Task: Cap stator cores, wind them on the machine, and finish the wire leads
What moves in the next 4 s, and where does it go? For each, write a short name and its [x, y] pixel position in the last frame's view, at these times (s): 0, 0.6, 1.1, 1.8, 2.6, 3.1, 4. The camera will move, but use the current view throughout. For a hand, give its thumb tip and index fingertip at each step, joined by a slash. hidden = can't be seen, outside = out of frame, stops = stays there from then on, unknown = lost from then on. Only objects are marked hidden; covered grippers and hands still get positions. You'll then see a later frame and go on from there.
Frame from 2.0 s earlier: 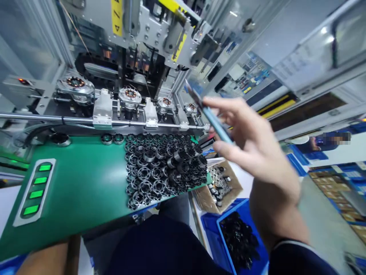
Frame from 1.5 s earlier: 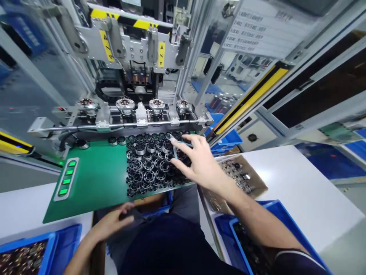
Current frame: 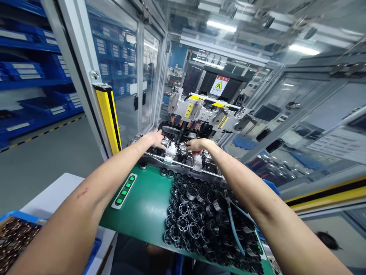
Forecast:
copper-wound stator: [164, 141] [145, 190] stops
copper-wound stator: [188, 144] [171, 160] [155, 193] stops
copper-wound stator: [211, 154] [211, 154] [211, 154] [210, 152] [211, 154] [217, 142] [137, 197]
copper-wound stator: [236, 163] [236, 163] [236, 163] [234, 161] [271, 191] outside hidden
left hand: [166, 146]/[164, 139] [143, 196]/[141, 198] [153, 185]/[154, 162] [220, 157]/[209, 152] [216, 157]/[208, 155] [220, 147]/[210, 149] [171, 232]/[173, 225]
right hand: [184, 156]/[186, 153] [170, 166]/[170, 165] [181, 173]/[176, 166] [231, 172]/[232, 169] [272, 203]/[276, 212] outside [197, 247]/[194, 229]

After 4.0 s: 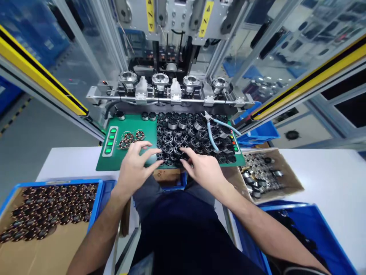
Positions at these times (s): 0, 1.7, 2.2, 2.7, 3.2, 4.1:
black-capped stator core: [161, 157] hidden hidden [164, 92] [192, 72] [190, 76]
black-capped stator core: [184, 156] [261, 155] [254, 159] [262, 98] [232, 72] [224, 79]
right hand: [183, 160]/[180, 151] [251, 159]/[252, 152] [242, 158]/[243, 155] [247, 106]/[246, 96] [220, 82]/[222, 76] [217, 90]/[214, 79]

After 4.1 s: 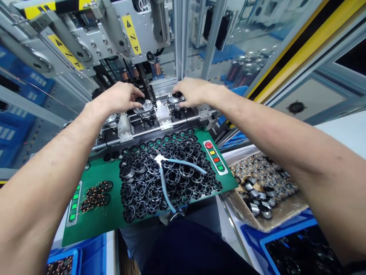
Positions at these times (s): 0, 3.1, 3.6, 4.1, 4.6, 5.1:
black-capped stator core: hidden hidden hidden hidden [57, 124] [66, 126]
black-capped stator core: hidden [243, 188] [232, 190] [95, 119] [104, 114] [105, 113]
right hand: [179, 105]/[171, 93] [235, 191]/[243, 179] [226, 188]/[230, 180] [110, 127]/[96, 111] [109, 117]/[102, 112] [112, 118]/[106, 112]

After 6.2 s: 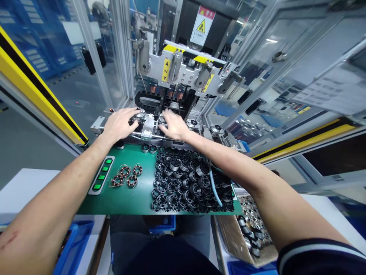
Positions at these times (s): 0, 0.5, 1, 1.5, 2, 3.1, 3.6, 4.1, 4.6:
copper-wound stator: [117, 180] [117, 180] [117, 180] [116, 182] [144, 236] [195, 247] [196, 257] [194, 256] [185, 262]
left hand: [138, 119]/[140, 109] [139, 120]/[141, 110] [131, 128]/[120, 104] [124, 184]/[119, 185] [151, 237]/[135, 219] [171, 241]/[172, 244] [180, 243]/[176, 246] [177, 245]/[173, 252] [187, 271]/[185, 235]
right hand: [159, 125]/[161, 112] [189, 128]/[190, 119] [238, 135]/[233, 123] [231, 194]/[233, 191] [241, 211]/[237, 204] [195, 253]/[192, 232] [197, 263]/[191, 236] [195, 263]/[190, 237] [184, 271]/[180, 239]

